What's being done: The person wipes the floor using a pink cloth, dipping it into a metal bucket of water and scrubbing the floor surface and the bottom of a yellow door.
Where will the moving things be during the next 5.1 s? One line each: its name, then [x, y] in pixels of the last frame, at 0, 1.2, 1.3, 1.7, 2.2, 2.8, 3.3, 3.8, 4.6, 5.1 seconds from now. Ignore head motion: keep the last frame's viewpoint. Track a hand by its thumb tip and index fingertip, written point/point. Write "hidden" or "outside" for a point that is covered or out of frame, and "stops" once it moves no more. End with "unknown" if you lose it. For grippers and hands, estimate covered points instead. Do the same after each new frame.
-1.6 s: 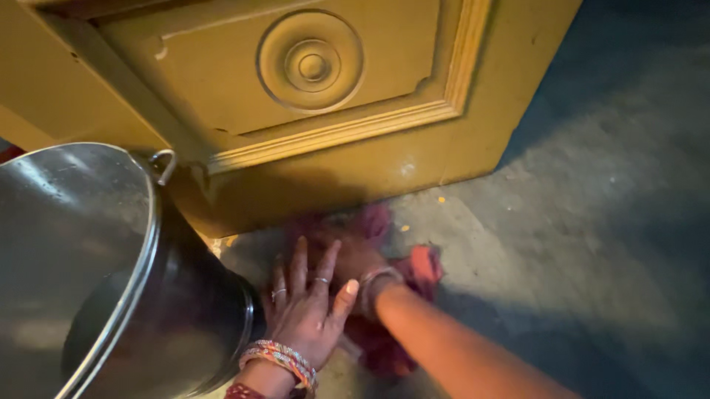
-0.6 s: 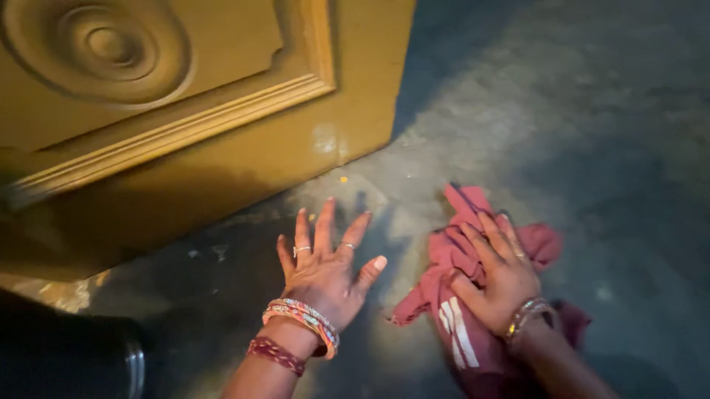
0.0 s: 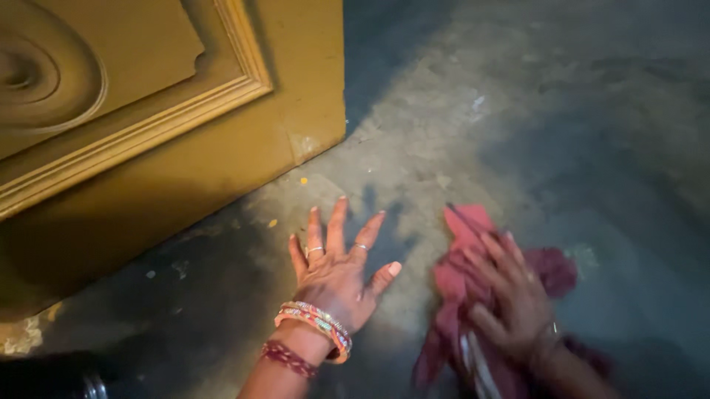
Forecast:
pink cloth with white stripes: [499, 310] [312, 305] [331, 302] [501, 216] [389, 266] [251, 285] [427, 222] [344, 247] [437, 221] [394, 243]
left hand: [396, 270]/[380, 214] [322, 264]/[300, 216] [322, 266]/[301, 215] [326, 284]/[312, 229] [293, 298]/[279, 248] [230, 286]/[207, 241] [270, 277]/[233, 222] [274, 286]/[221, 222] [263, 279]/[230, 234] [259, 278]/[226, 237]
right hand: [478, 310]/[470, 257] [232, 330]/[208, 264] [259, 314]/[243, 243] [476, 209]/[478, 168] [339, 293]/[342, 215] [191, 332]/[156, 276] [384, 223]/[396, 163] [304, 284]/[281, 214] [396, 222]/[406, 162] [343, 261]/[344, 191]

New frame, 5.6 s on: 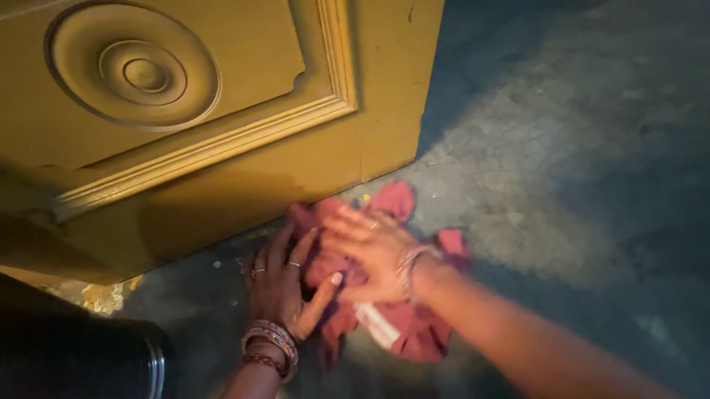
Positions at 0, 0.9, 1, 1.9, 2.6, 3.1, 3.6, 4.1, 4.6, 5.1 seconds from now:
pink cloth with white stripes: [372, 275] [560, 276] [522, 252] [625, 206] [641, 245] [626, 148] [663, 215] outside [658, 97] [538, 54]
left hand: [337, 276]/[310, 232] [348, 286]/[326, 243] [379, 282]/[357, 233] [569, 242]/[582, 161] [620, 224]/[587, 158] [609, 189]/[566, 134] [593, 178]/[546, 151] [573, 152]/[545, 110] [600, 132]/[560, 75] [572, 60]/[535, 34]
right hand: [348, 297]/[330, 237] [508, 273]/[539, 221] [467, 242]/[492, 187] [599, 179]/[619, 143] [604, 247]/[607, 191] [590, 138]/[603, 96] [617, 217]/[643, 157] outside [619, 82]/[652, 51] [508, 69]/[504, 30]

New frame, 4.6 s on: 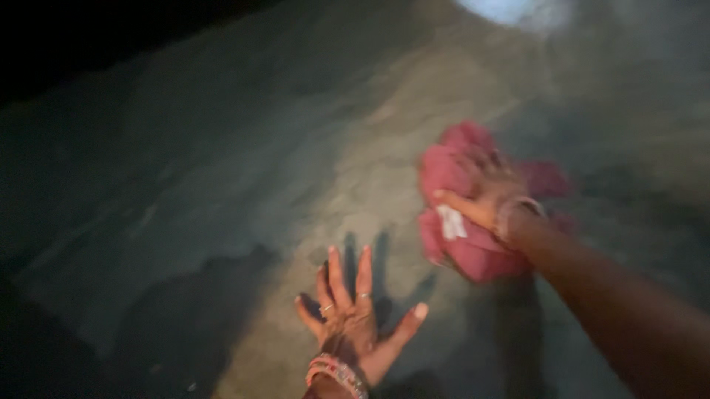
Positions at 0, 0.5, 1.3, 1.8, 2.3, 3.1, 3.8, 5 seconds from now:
pink cloth with white stripes: [483, 205] [346, 209] [413, 346] [702, 353] outside [637, 391] outside [577, 396]
left hand: [426, 317]/[366, 247] [353, 264]/[307, 234] [378, 316]/[322, 277] outside/[472, 323] outside outside outside outside/[599, 368]
right hand: [440, 203]/[458, 155] [318, 242]/[301, 196] outside/[351, 374] [648, 355]/[652, 297] outside [567, 398]/[565, 329] outside outside/[638, 376]

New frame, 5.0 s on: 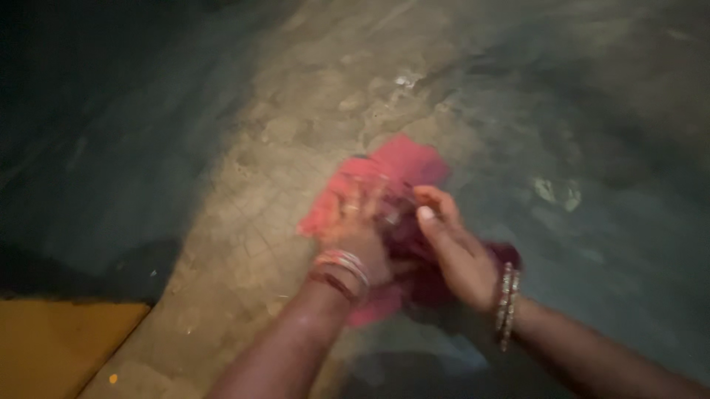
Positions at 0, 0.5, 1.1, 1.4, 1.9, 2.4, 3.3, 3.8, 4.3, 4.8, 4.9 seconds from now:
pink cloth with white stripes: [390, 227] [276, 265] [324, 307] [381, 323] [363, 352] [384, 230] [613, 270] [596, 275] [619, 308] [514, 342] [495, 329]
left hand: [418, 271]/[407, 202] [308, 274]/[260, 229] [355, 336]/[336, 298] [407, 320]/[379, 296] outside/[274, 319] outside/[318, 324] [533, 323]/[578, 243] [584, 333]/[662, 293] [630, 275]/[627, 235] [531, 317]/[502, 274] [518, 305]/[483, 265]
right hand: [430, 211]/[417, 194] [400, 252]/[397, 219] [406, 258]/[401, 227] [395, 313]/[380, 262] outside/[318, 344] [352, 251]/[349, 204] [628, 261]/[620, 234] outside [638, 355]/[628, 276] outside/[449, 382] outside/[435, 352]

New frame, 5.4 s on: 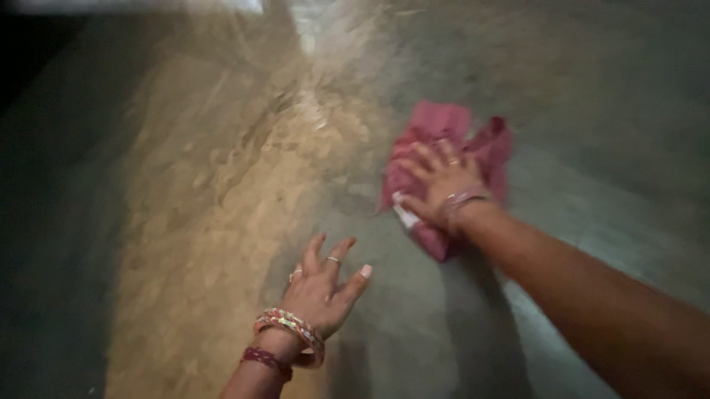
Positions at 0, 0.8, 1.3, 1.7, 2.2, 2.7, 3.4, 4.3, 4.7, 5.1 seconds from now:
pink cloth with white stripes: [446, 177] [576, 219] [447, 265] [465, 187] [598, 183] [473, 225] [432, 165] [248, 250] [299, 298] [378, 304]
left hand: [366, 277]/[347, 243] [429, 247]/[423, 193] [468, 259]/[456, 204] [480, 272]/[469, 230] [449, 267]/[445, 215] [462, 283]/[459, 225] [465, 193]/[454, 156] [283, 251]/[251, 230] [346, 291]/[304, 273] [384, 249]/[384, 278]
right hand: [400, 202]/[406, 161] [527, 245]/[527, 194] [423, 324]/[397, 260] [431, 228]/[420, 176] [546, 198]/[566, 152] [479, 181]/[461, 164] [491, 151]/[474, 137] [421, 189]/[402, 168] [405, 200]/[391, 178] [388, 217]/[383, 184]

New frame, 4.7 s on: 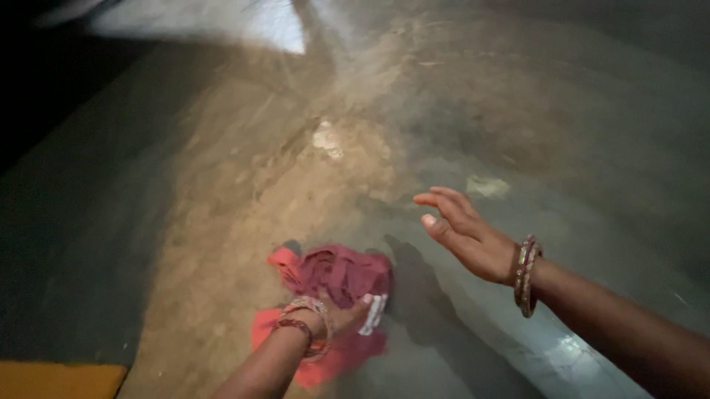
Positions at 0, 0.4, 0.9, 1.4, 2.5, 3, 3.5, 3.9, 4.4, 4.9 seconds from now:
pink cloth with white stripes: [324, 308] [399, 319] [438, 304] [408, 281] [385, 361] [518, 310] [671, 270] [611, 276] [480, 299] [474, 231]
left hand: [368, 305]/[329, 286] [409, 266]/[404, 297] [361, 230]/[387, 256] [359, 256]/[357, 256] [343, 291]/[359, 294] [436, 268]/[430, 274] [472, 300]/[464, 271] [495, 291]/[488, 250] [491, 283]/[481, 243] [497, 272]/[499, 234]
right hand: [433, 220]/[420, 202] [415, 236]/[411, 208] [439, 345]/[401, 273] [389, 311]/[370, 272] outside/[348, 388] [510, 365]/[483, 298] [615, 289]/[644, 242] [564, 296]/[581, 248] [472, 354]/[449, 295] [445, 264]/[437, 227]

